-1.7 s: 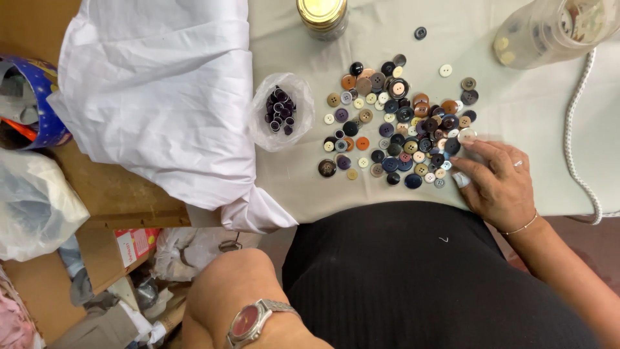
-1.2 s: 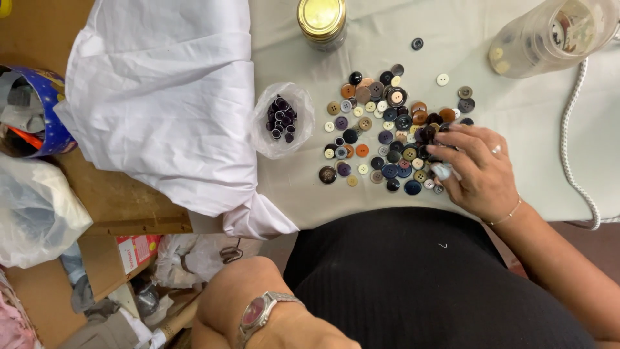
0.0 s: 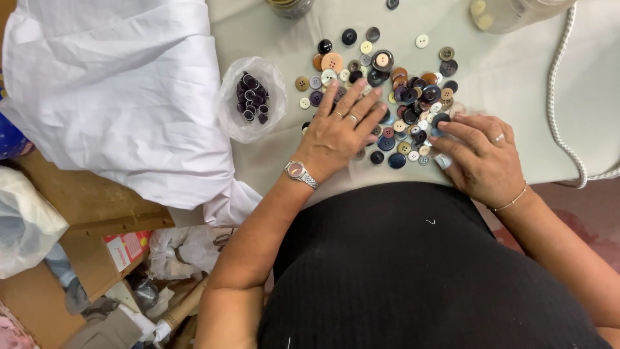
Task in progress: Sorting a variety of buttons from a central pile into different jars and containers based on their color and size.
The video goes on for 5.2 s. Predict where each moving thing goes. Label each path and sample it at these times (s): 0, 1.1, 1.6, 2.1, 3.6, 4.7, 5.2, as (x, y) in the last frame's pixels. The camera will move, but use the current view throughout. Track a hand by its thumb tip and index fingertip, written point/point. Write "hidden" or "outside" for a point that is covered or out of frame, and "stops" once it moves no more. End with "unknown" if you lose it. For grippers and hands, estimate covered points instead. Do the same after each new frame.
clear plastic jar: (518, 12) (518, 12) (518, 12) (518, 12) (395, 108) (407, 54) (469, 30)
pile of assorted buttons: (387, 102) (377, 105) (377, 105) (376, 103) (367, 80) (392, 110) (391, 123)
left hand: (376, 133)/(386, 107) (334, 177)/(304, 132) (350, 171)/(307, 114) (382, 156)/(343, 87) (333, 70)/(342, 26) (356, 43)/outside (325, 13)/outside
right hand: (438, 151)/(434, 139) (459, 173)/(495, 108) (432, 166)/(462, 93) (386, 152)/(415, 71) (402, 142)/(403, 75) (433, 75)/(419, 19) (434, 79)/outside

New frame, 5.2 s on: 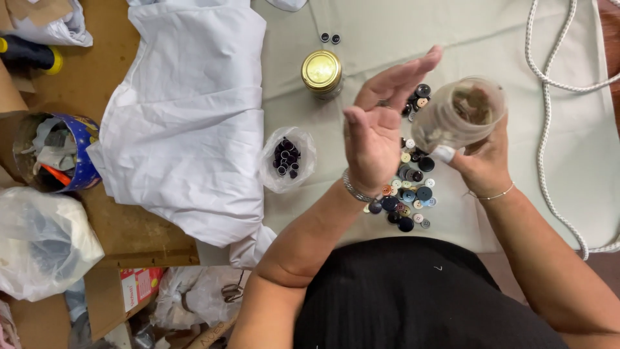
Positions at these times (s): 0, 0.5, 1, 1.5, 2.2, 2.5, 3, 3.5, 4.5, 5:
clear plastic jar: (460, 116) (443, 93) (460, 106) (501, 82) stops
dark silver-rimmed button: hidden hidden hidden (422, 82) (410, 99) (405, 106) (335, 140) hidden hidden hidden
left hand: (357, 105)/(416, 69) (410, 91)/(422, 59) (418, 71)/(463, 30) (385, 136)/(359, 107) (380, 188)/(374, 161) (388, 228)/(363, 172) (421, 213)/(391, 150) (373, 196)/(374, 175) (368, 201)/(372, 194) (364, 204)/(364, 197)
right hand: (435, 149)/(477, 85) (473, 108)/(460, 70) (438, 135)/(480, 78) (490, 130)/(514, 116) (419, 77)/(416, 75) (414, 101)/(405, 97) (354, 134)/(342, 124) (444, 140)/(430, 130) (466, 167)/(448, 158) (413, 188)/(405, 180)

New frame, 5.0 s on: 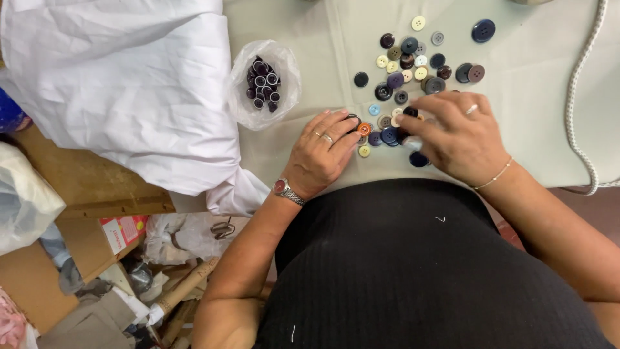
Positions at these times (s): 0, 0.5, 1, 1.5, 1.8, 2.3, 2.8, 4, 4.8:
pile of assorted buttons: (402, 92) (402, 92) (402, 92) (402, 92) (402, 92) (429, 91) (384, 50) outside (392, 34)
left hand: (359, 142)/(359, 132) (357, 142)/(358, 142) (368, 152)/(371, 138) (358, 150)/(354, 128) (360, 168)/(339, 121) (423, 121)/(396, 24) (370, 40)/outside outside (474, 74)/(492, 6)
right hand: (418, 120)/(409, 111) (448, 131)/(433, 126) (446, 116)/(439, 113) (424, 60)/(406, 47) (504, 57)/(489, 25) (435, 175)/(471, 101) (364, 83)/(380, 28) outside outside

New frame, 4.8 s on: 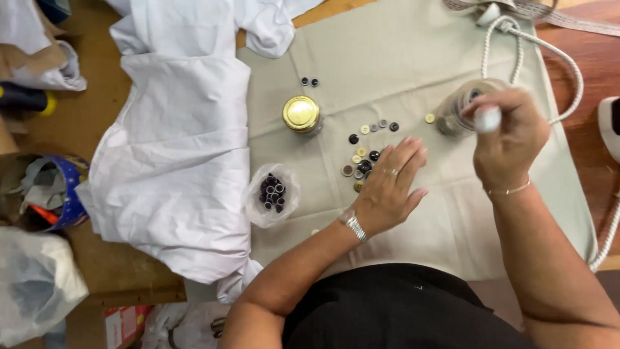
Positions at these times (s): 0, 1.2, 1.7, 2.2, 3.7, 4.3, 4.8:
pile of assorted buttons: (363, 163) hidden (388, 145) (396, 156) (367, 172) (487, 103) (487, 103)
left hand: (425, 188)/(422, 150) (407, 135)/(384, 98) (360, 221)/(361, 212) (357, 220)/(361, 215) (348, 191)/(340, 168) (354, 190)/(352, 172) (351, 174)/(357, 170)
right hand: (474, 103)/(470, 106) (374, 121)/(381, 102) (389, 144)/(395, 143) (537, 39)/(525, 63) (357, 178)/(367, 166) (517, 63)/(517, 94) (579, 43)/(546, 75)

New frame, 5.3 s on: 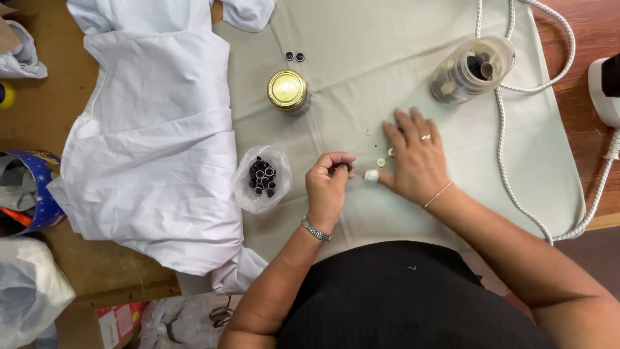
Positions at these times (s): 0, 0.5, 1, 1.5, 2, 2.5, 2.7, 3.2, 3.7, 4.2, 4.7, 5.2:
clear plastic jar: (471, 71) (471, 71) (471, 71) (472, 73) (424, 116) (427, 112) stops
small plastic bag of dark buttons: (263, 179) (263, 179) (263, 179) (263, 179) (263, 179) (263, 179) (263, 179) (267, 188) (292, 200) (316, 200) (324, 211) (312, 224)
pile of assorted buttons: (478, 68) (478, 68) (478, 68) (478, 68) (431, 111) stops
pair of dark silver-rimmed buttons: (294, 56) (294, 56) (294, 56) (294, 56) (287, 56) (278, 56) hidden hidden hidden hidden hidden hidden
left hand: (344, 167)/(353, 160) (344, 174)/(344, 163) (493, 67)/(500, 68) (372, 19)/(381, 16) (295, 65)/(299, 54) (266, 62)/(276, 62) (263, 160)/(272, 165) (246, 188)/(241, 179) (296, 210)/(278, 179) (315, 219)/(288, 177) (322, 215)/(313, 216) (285, 238)/(287, 238)
right hand: (371, 171)/(386, 126) (383, 173)/(398, 180) outside/(529, 24) (449, 99)/(517, 34) (406, 142)/(450, 83) (442, 163)/(495, 113) (390, 192)/(396, 163) (299, 177)/(296, 169) (302, 215)/(297, 162) (335, 210)/(330, 200) (332, 244)/(307, 237) (397, 223)/(387, 192)

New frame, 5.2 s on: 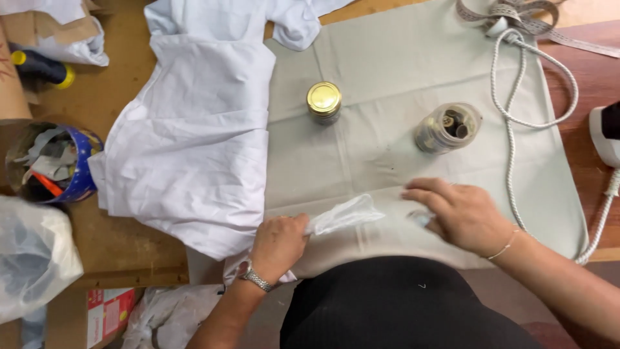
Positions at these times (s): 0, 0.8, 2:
small plastic bag of dark buttons: (329, 220) (361, 183) (367, 243)
left hand: (301, 233)/(303, 233) (363, 187)/(352, 191) (366, 230)/(371, 216)
right hand: (411, 225)/(404, 195) (369, 208)/(375, 217) (385, 231)/(393, 231)

